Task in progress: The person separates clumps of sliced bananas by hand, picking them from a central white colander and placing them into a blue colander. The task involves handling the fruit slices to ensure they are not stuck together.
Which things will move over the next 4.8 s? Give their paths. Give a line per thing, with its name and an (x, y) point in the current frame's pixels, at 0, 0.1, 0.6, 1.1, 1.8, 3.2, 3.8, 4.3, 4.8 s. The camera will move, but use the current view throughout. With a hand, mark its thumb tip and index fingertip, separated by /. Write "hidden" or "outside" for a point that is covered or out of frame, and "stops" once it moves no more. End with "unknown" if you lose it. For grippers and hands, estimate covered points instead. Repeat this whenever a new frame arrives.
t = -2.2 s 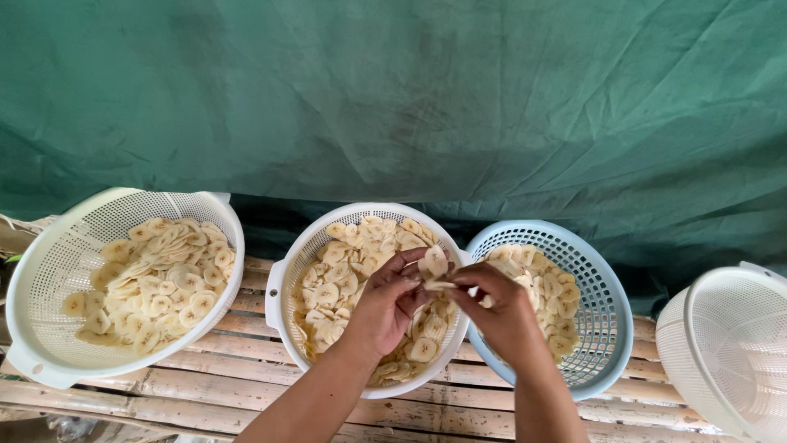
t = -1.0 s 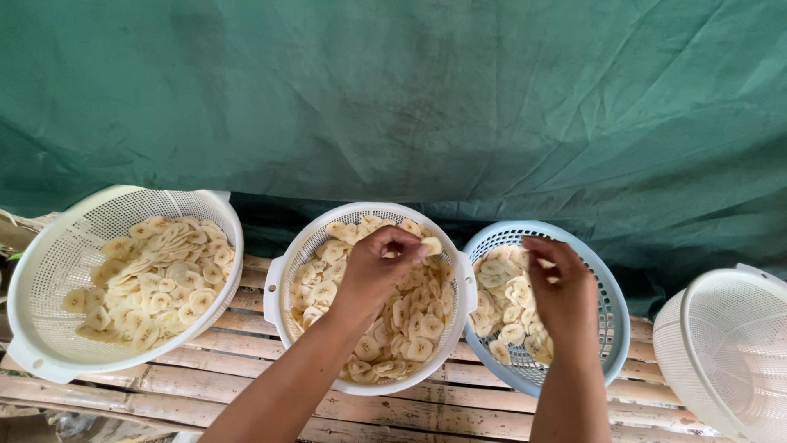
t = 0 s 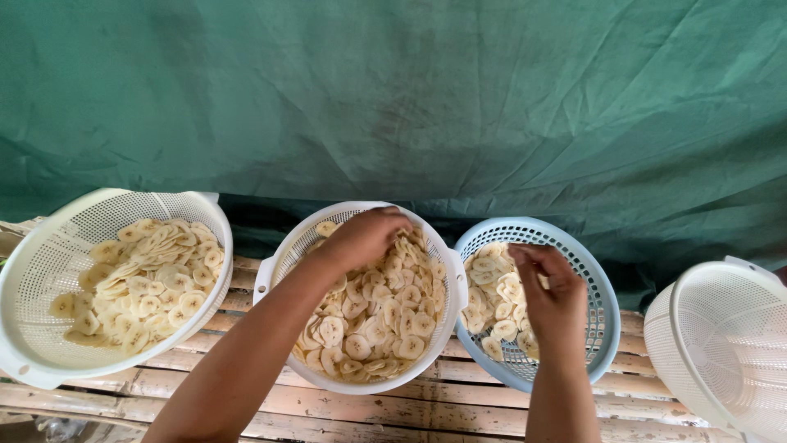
small clump of banana slices: hidden (394, 222) (428, 252) (439, 234) hidden hidden hidden hidden hidden
large clump of banana slices: hidden hidden hidden hidden hidden (418, 237) (439, 230) (446, 249) (447, 259)
left hand: (396, 233)/(412, 225) (396, 225)/(405, 219) (427, 247)/(430, 245) (438, 241)/(427, 238) (357, 248)/(387, 231) (406, 232)/(418, 224) (428, 236)/(446, 228) (425, 236)/(445, 236) (436, 249)/(451, 239)
right hand: (515, 256)/(513, 247) (491, 259)/(491, 248) (438, 259)/(439, 241) (510, 253)/(514, 232) (578, 241)/(586, 232) (433, 259)/(436, 234) (442, 258)/(448, 232) (477, 243)/(475, 232) (464, 244)/(467, 223)

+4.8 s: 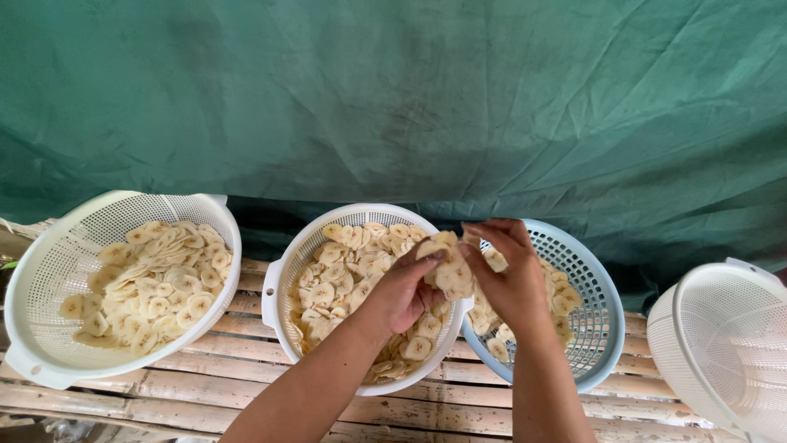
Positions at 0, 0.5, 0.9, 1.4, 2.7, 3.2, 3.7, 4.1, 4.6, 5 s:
large clump of banana slices: (448, 263) (451, 268) (446, 257) (442, 254) (436, 249) (435, 243) (433, 244) (432, 244) (434, 249) (438, 247)
left hand: (437, 253)/(452, 244) (442, 262)/(453, 250) (434, 250)/(448, 247) (429, 247)/(441, 246) (413, 241)/(439, 236) (421, 249)/(433, 231) (411, 240)/(431, 228) (410, 240)/(431, 230) (409, 238)/(433, 230) (413, 239)/(438, 241)
right hand: (465, 248)/(468, 227) (519, 233)/(518, 230) (465, 265)/(471, 250) (449, 274)/(452, 265) (502, 252)/(504, 244) (441, 258)/(455, 255) (495, 248)/(499, 242) (455, 272)/(458, 249) (506, 243)/(507, 234) (440, 261)/(446, 240)

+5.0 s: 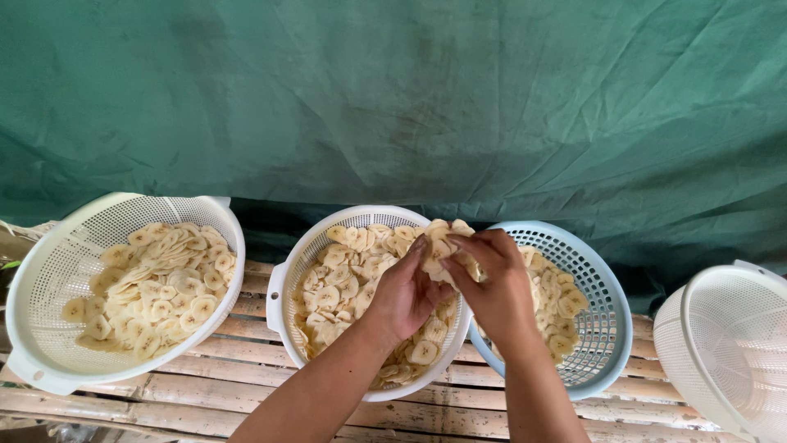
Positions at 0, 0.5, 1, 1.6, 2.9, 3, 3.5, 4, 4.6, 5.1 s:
left hand: (419, 238)/(445, 241) (415, 239)/(443, 234) (425, 245)/(442, 253) (421, 242)/(453, 241) (420, 242)/(446, 241) (416, 238)/(443, 239) (411, 237)/(449, 232) (412, 241)/(440, 234) (403, 234)/(434, 224) (412, 241)/(432, 236)
right hand: (447, 261)/(454, 240) (526, 253)/(537, 238) (446, 267)/(445, 242) (515, 243)/(508, 225) (443, 267)/(450, 263) (441, 275)/(445, 267) (470, 262)/(473, 252) (432, 264)/(443, 255) (527, 252)/(531, 242) (444, 284)/(432, 259)

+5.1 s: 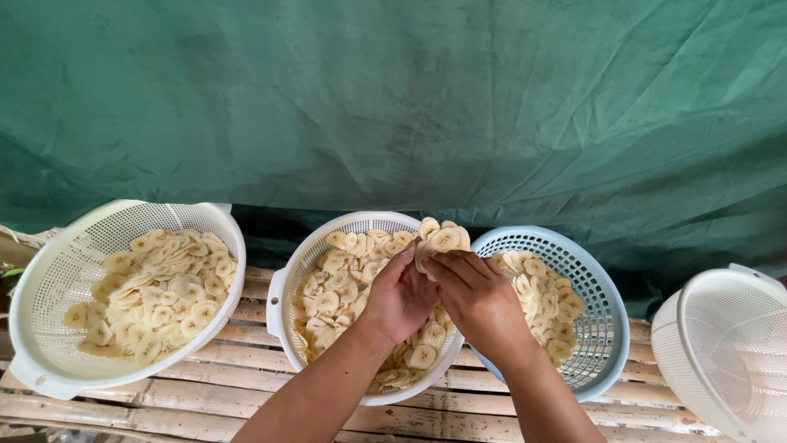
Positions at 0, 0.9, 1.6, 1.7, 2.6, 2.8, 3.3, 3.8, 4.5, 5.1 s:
large clump of banana slices: (441, 242) (446, 252) (439, 255) (438, 255) (450, 280) (446, 271) (436, 266) (439, 265) (447, 266) (447, 272)
left hand: (409, 246)/(429, 240) (417, 249)/(439, 231) (428, 268)/(437, 238) (428, 270)/(436, 239) (443, 269)/(455, 261) (439, 261)/(448, 251) (440, 264)/(440, 243) (442, 265)/(443, 241) (444, 276)/(450, 239) (448, 283)/(456, 250)
right hand: (441, 287)/(428, 262) (536, 239)/(534, 227) (452, 275)/(441, 245) (454, 262)/(442, 239) (460, 251)/(457, 236) (464, 252)/(461, 238) (461, 262)/(462, 255) (511, 244)/(518, 238) (553, 252)/(562, 230) (482, 297)/(462, 272)

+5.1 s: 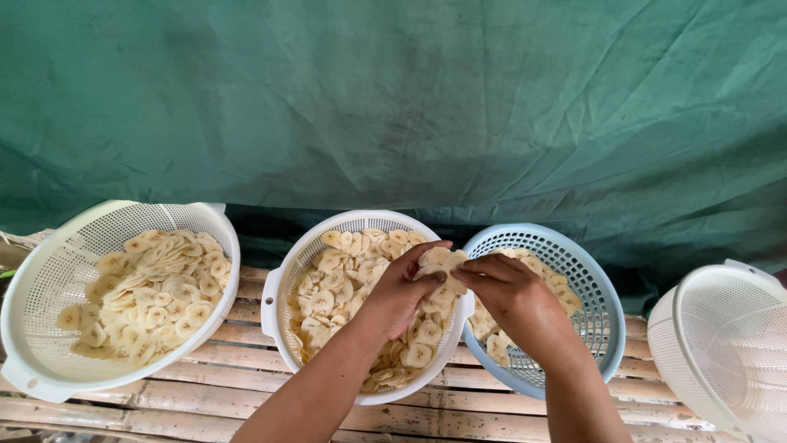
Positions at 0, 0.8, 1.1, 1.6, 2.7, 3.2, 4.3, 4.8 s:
left hand: (443, 281)/(451, 247) (437, 278)/(448, 252) (434, 272)/(447, 249) (440, 281)/(450, 249) (446, 278)/(451, 264) (453, 292)/(455, 272) (441, 276)/(443, 263) (444, 278)/(447, 267)
right hand: (477, 295)/(457, 270) (477, 303)/(452, 279) (455, 295)/(447, 272) (471, 270)/(467, 252) (510, 253)/(506, 240) (461, 274)/(461, 263) (511, 260)/(511, 252) (455, 288)/(465, 279)

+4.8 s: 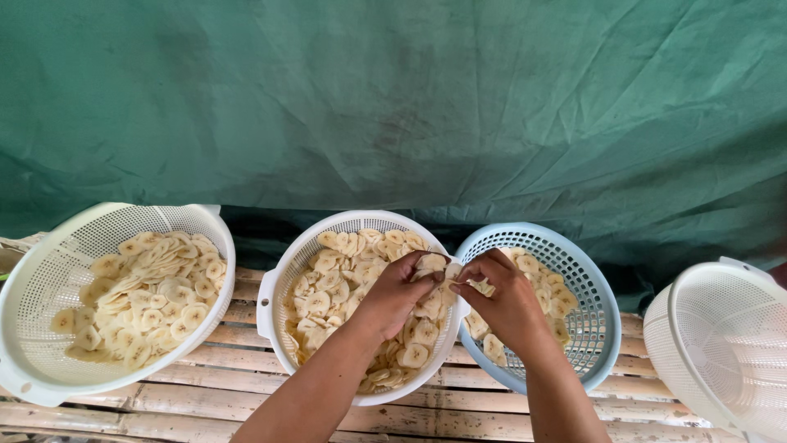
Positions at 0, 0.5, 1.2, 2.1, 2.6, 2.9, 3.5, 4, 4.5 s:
large clump of banana slices: (435, 276) (430, 274) (440, 278) (438, 268) (434, 262) (442, 270) (449, 292) (443, 289) (439, 282)
left hand: (442, 278)/(445, 267) (435, 270)/(438, 259) (429, 261)/(438, 257) (418, 274)/(437, 236) (422, 271)/(438, 237) (430, 279)/(439, 237) (444, 302)/(456, 252) (439, 270)/(449, 260) (438, 271)/(440, 266)
right hand: (454, 288)/(463, 279) (489, 272)/(490, 266) (490, 261)/(488, 249) (500, 280)/(497, 261) (450, 281)/(442, 264) (469, 264)/(463, 248) (462, 272)/(463, 258) (481, 265)/(474, 252) (474, 274)/(472, 257)

